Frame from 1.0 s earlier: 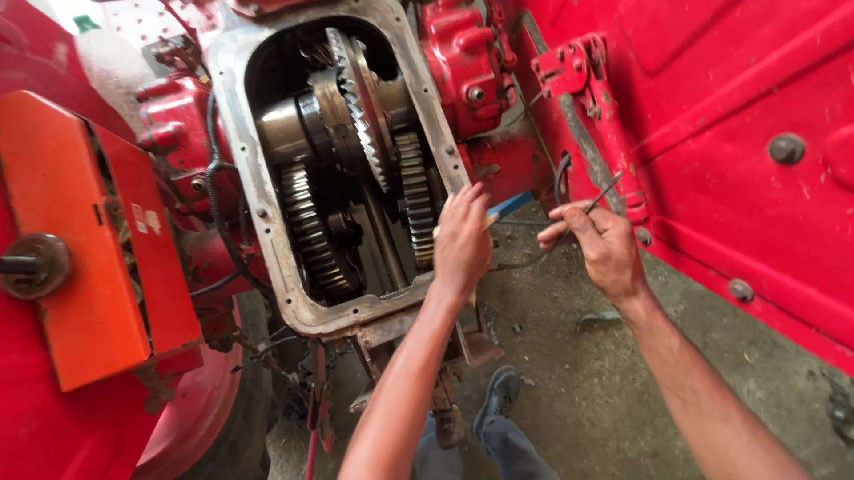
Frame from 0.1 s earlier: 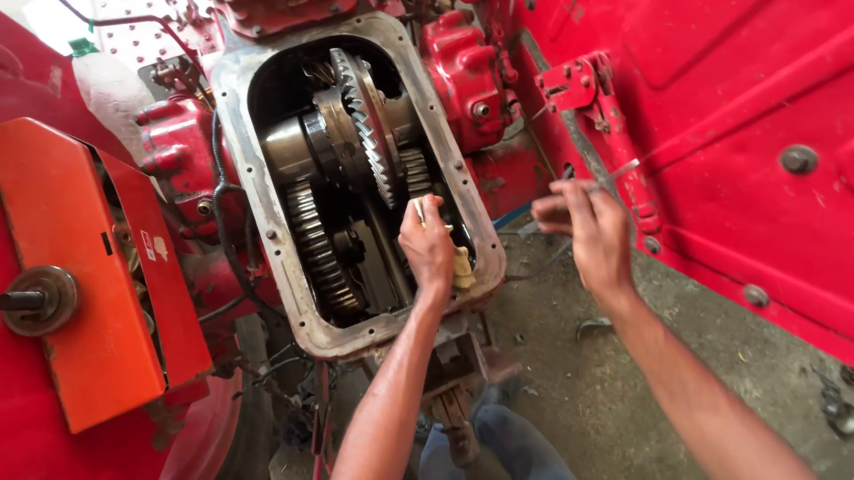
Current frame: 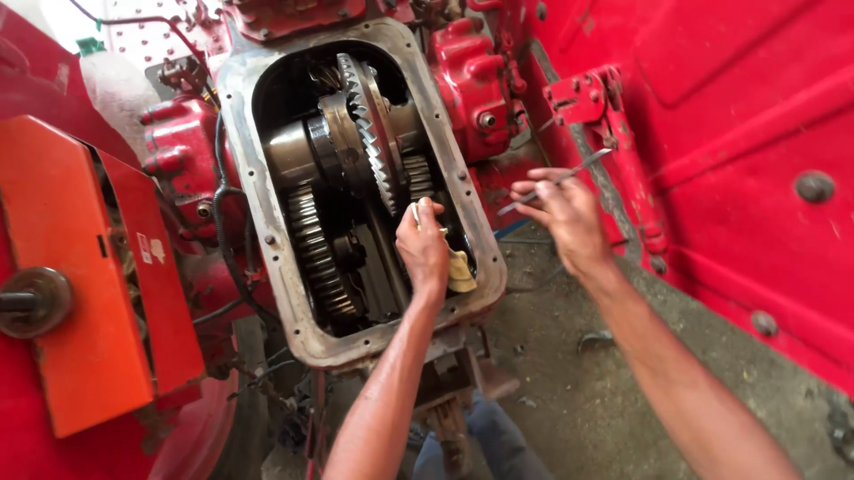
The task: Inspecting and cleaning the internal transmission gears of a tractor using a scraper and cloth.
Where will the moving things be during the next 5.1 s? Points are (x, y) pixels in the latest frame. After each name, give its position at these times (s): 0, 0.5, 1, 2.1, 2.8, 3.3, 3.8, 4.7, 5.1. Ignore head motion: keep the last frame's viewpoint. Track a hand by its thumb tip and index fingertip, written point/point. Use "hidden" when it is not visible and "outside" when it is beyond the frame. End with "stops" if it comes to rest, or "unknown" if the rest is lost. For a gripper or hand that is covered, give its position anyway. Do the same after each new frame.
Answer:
thin metal scraper: (555, 181) (498, 180) (500, 116) (488, 145) (430, 59) (430, 56) (455, 57) (410, 66) (412, 61)
small yellowish cloth: (458, 268) (455, 201) (447, 196) (448, 196) hidden hidden hidden hidden hidden
left hand: (425, 199)/(438, 211) (455, 197)/(447, 189) (452, 194)/(440, 183) (452, 197)/(437, 185) (367, 64)/(371, 61) (370, 74)/(371, 73) stops
right hand: (550, 179)/(537, 176) (480, 175)/(469, 166) (474, 132)/(472, 136) (470, 155)/(464, 158) (418, 65)/(414, 60) (424, 61)/(421, 64) (446, 58)/(439, 63) (395, 73)/(392, 54) (412, 37)/(395, 49)

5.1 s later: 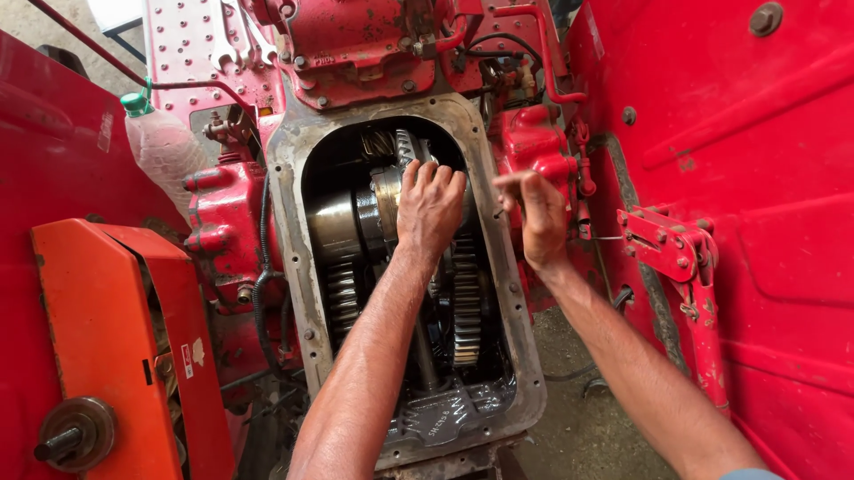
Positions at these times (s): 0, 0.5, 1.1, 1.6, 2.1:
thin metal scraper: (518, 203) (527, 210) (538, 219) (545, 215) (551, 212)
right hand: (524, 180)/(498, 182) (479, 131)/(468, 150) (561, 212)/(545, 211) (463, 156)/(461, 173) (564, 202)/(536, 213)

